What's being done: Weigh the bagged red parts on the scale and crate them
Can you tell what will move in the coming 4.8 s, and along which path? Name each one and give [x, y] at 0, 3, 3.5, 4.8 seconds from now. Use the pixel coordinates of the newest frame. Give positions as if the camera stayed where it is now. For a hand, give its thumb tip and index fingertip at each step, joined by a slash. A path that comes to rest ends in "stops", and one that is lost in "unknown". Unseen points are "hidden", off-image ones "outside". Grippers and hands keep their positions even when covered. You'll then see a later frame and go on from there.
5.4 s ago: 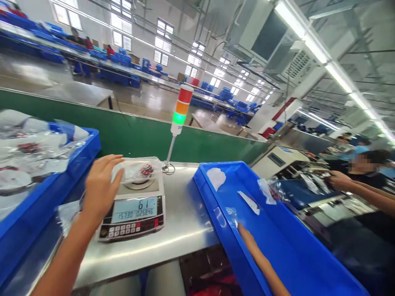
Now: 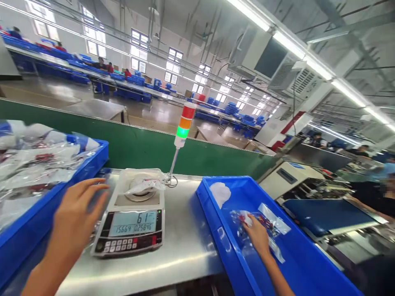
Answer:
clear bag of red parts: hidden [150, 180] [24, 156] hidden
clear bag of red parts: hidden [262, 219] [144, 186] [143, 185]
clear bag of red parts: hidden hidden [254, 232] [203, 215]
left hand: [115, 191]/[118, 189] [150, 177]/[151, 177] [14, 147]/[17, 147] [139, 179]/[142, 182]
right hand: [243, 220]/[243, 215] [254, 231]/[261, 223] [154, 193]/[155, 188] [203, 206]/[203, 199]

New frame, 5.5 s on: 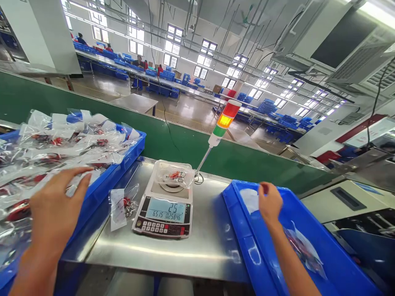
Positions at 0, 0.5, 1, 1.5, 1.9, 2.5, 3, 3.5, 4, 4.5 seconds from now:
clear bag of red parts: [174, 176] [174, 176] [180, 175] [179, 174] [167, 148] [119, 144] [99, 155] hidden hidden hidden
clear bag of red parts: [304, 249] [301, 244] [299, 239] [240, 192] [210, 172] [199, 173] [174, 173] [173, 172] [177, 172] [167, 146]
clear bag of red parts: hidden hidden hidden hidden hidden hidden [221, 172] [236, 200] [235, 202] [206, 163]
left hand: [92, 173]/[98, 170] [148, 203]/[148, 203] [177, 172]/[181, 171] [179, 172]/[181, 168] [163, 150]/[163, 147] [112, 144]/[109, 141] [88, 152]/[89, 147] [154, 168]/[157, 167] [175, 167]/[185, 165] [166, 149]/[166, 148]

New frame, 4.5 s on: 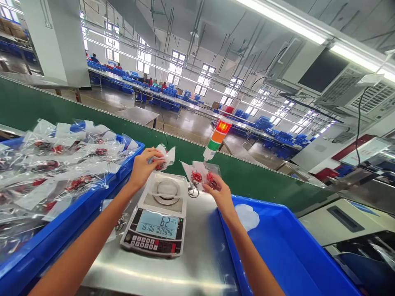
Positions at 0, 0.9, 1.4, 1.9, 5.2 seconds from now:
clear bag of red parts: [200, 175] [170, 192] [165, 189] [80, 143] hidden
clear bag of red parts: hidden [232, 215] [225, 215] [203, 188] [169, 191]
left hand: [162, 160]/[162, 159] [171, 193]/[173, 198] [177, 196]/[180, 200] [78, 135]/[76, 137] [170, 196]/[176, 196]
right hand: [201, 184]/[204, 176] [233, 215]/[231, 212] [230, 216]/[227, 213] [201, 197]/[200, 187] unknown

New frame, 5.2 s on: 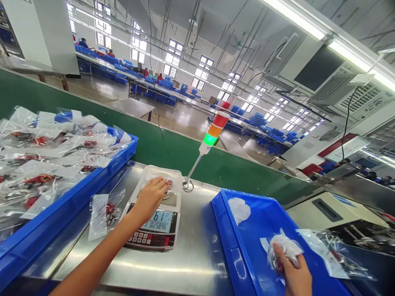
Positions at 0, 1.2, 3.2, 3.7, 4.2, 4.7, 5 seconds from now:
clear bag of red parts: hidden [235, 220] [163, 183] [163, 183] [168, 181] [120, 154] hidden
clear bag of red parts: hidden hidden [277, 250] [286, 236] [247, 208] [161, 180] [159, 183]
clear bag of red parts: hidden hidden hidden [305, 251] [273, 228] [179, 182] [214, 187]
left hand: [164, 191]/[170, 190] [144, 180]/[149, 180] unknown

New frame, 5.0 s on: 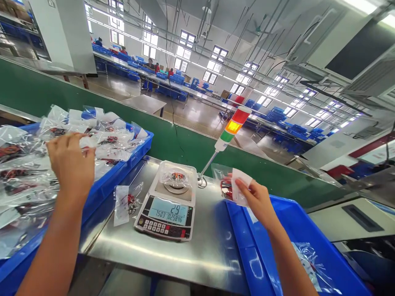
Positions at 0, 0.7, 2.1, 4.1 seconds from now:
clear bag of red parts: [176, 178] [180, 180] [155, 255] hidden
clear bag of red parts: [233, 185] [246, 213] [178, 179] [178, 179]
left hand: [101, 141]/[102, 138] [177, 185]/[182, 180] [150, 225]/[148, 230] [150, 223]/[149, 233]
right hand: [234, 180]/[227, 177] [250, 210]/[243, 207] [180, 245]/[169, 246] unknown

